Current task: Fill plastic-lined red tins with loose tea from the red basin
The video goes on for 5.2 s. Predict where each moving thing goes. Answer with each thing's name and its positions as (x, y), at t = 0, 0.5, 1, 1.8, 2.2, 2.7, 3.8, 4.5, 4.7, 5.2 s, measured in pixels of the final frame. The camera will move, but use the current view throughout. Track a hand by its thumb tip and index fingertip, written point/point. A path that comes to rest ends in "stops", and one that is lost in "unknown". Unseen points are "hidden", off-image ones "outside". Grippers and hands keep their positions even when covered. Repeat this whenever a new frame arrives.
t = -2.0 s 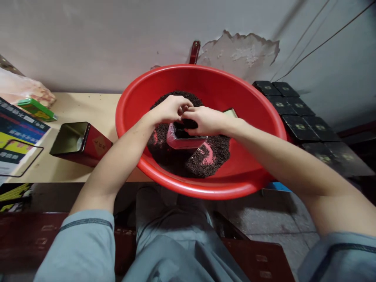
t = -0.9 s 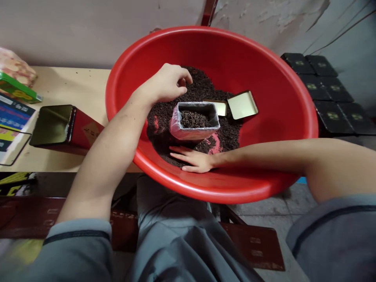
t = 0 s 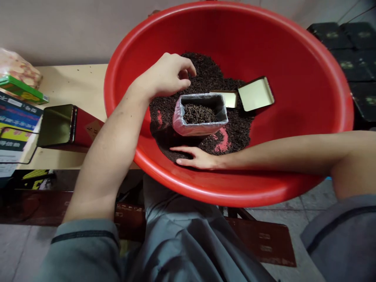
clear plastic liner bag: (200, 114) (200, 114) (200, 114) (200, 114) (202, 112) (206, 107) (203, 112) (202, 114) stops
left hand: (187, 86)/(198, 81) (182, 88)/(190, 82) (178, 90)/(185, 85) (177, 90)/(180, 85) (187, 128)/(194, 91) (183, 123)/(194, 90) (185, 129)/(190, 103) (184, 131)/(191, 103) (184, 133)/(191, 105) (178, 112)/(179, 109)
right hand: (175, 163)/(168, 150) (175, 164)/(171, 162) (191, 114)/(187, 114) (195, 122)/(182, 115) (204, 128)/(196, 84) (206, 126)/(199, 79) (205, 127)/(196, 91) (207, 128)/(198, 97) (206, 132)/(196, 100) (213, 111)/(210, 109)

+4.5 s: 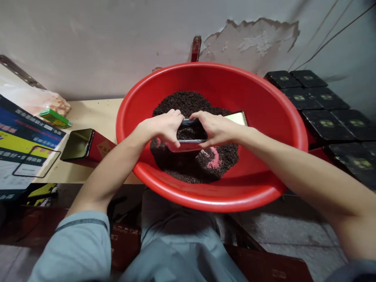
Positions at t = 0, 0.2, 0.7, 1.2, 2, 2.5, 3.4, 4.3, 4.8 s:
left hand: (176, 147)/(183, 126) (177, 149)/(183, 127) (172, 132)/(173, 131) (172, 131)/(174, 125) (173, 132)/(175, 125) (173, 133)/(177, 129) (173, 109)/(170, 93) (174, 117)/(180, 111) (190, 128)/(199, 125)
right hand: (196, 145)/(187, 121) (195, 148)/(186, 123) (200, 132)/(198, 130) (206, 130)/(200, 129) (207, 131)/(199, 129) (201, 124)/(200, 122) (197, 133)/(192, 140) (213, 102)/(205, 106) (212, 104)/(205, 107)

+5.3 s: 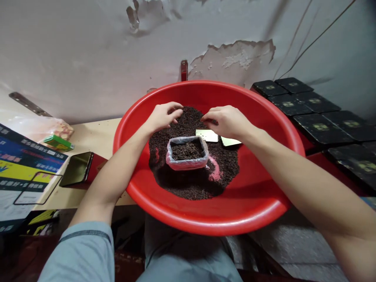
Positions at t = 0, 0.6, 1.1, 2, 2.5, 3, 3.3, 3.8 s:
left hand: (181, 118)/(184, 112) (176, 143)/(176, 135) (176, 131)/(181, 124) (170, 133)/(171, 117) unknown
right hand: (205, 122)/(199, 123) (204, 126)/(199, 129) (205, 125)/(199, 127) (188, 151)/(180, 151) (193, 140)/(187, 146) (198, 144)/(195, 148) (203, 123)/(198, 119) (204, 122)/(200, 118)

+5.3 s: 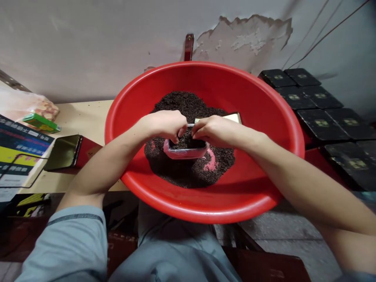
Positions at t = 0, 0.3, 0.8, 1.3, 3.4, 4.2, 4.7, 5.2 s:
clear plastic liner bag: (186, 143) (186, 143) (186, 143) (186, 143) (188, 128) (183, 131) (182, 138) (183, 143)
left hand: (173, 141)/(177, 140) (176, 135)/(179, 132) unknown
right hand: (198, 136)/(195, 144) (196, 138)/(194, 144) (199, 130)/(194, 134) (201, 123)/(195, 126) (200, 138)/(196, 118) (224, 132)/(223, 98) (180, 136)/(182, 134) (193, 153)/(193, 155)

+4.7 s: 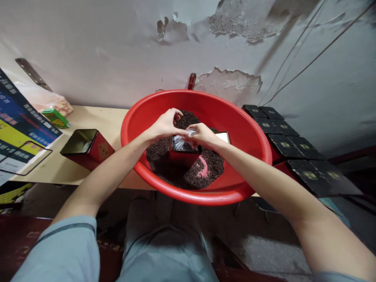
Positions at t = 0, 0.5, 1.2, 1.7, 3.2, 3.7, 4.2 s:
black and gold tin lid: (223, 139) (223, 139) (223, 139) (223, 139) (215, 139) (193, 138) (193, 141)
clear plastic liner bag: (184, 140) (185, 145) (190, 144) (192, 147) (198, 145) hidden hidden
left hand: (188, 138)/(186, 123) (191, 144)/(194, 140) (192, 153)/(195, 145) (189, 154)/(197, 144) (195, 152)/(197, 151) (188, 155)/(187, 158) (177, 160)/(185, 159)
right hand: (182, 140)/(184, 139) (192, 153)/(191, 156) (190, 144)/(195, 145) (201, 151)/(198, 153) (218, 134)/(216, 131) (200, 160)/(201, 150) (199, 156)/(191, 136)

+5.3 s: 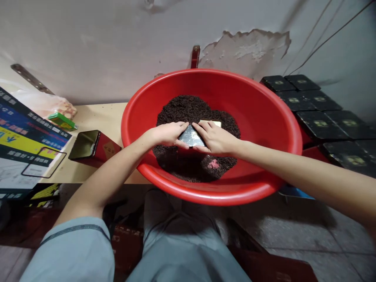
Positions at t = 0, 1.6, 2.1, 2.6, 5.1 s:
red rectangular tea tin: (191, 147) (203, 96) (340, 49) (328, 74) hidden
black and gold tin lid: (192, 136) (218, 70) outside (371, 39) hidden
left hand: (187, 148)/(190, 126) (196, 125)/(192, 96) (189, 144)/(194, 135) (187, 147)/(191, 142) (187, 143)/(191, 143)
right hand: (192, 148)/(189, 124) (218, 117)/(249, 66) (312, 62)/outside (304, 86)/(371, 69) (196, 143)/(190, 142)

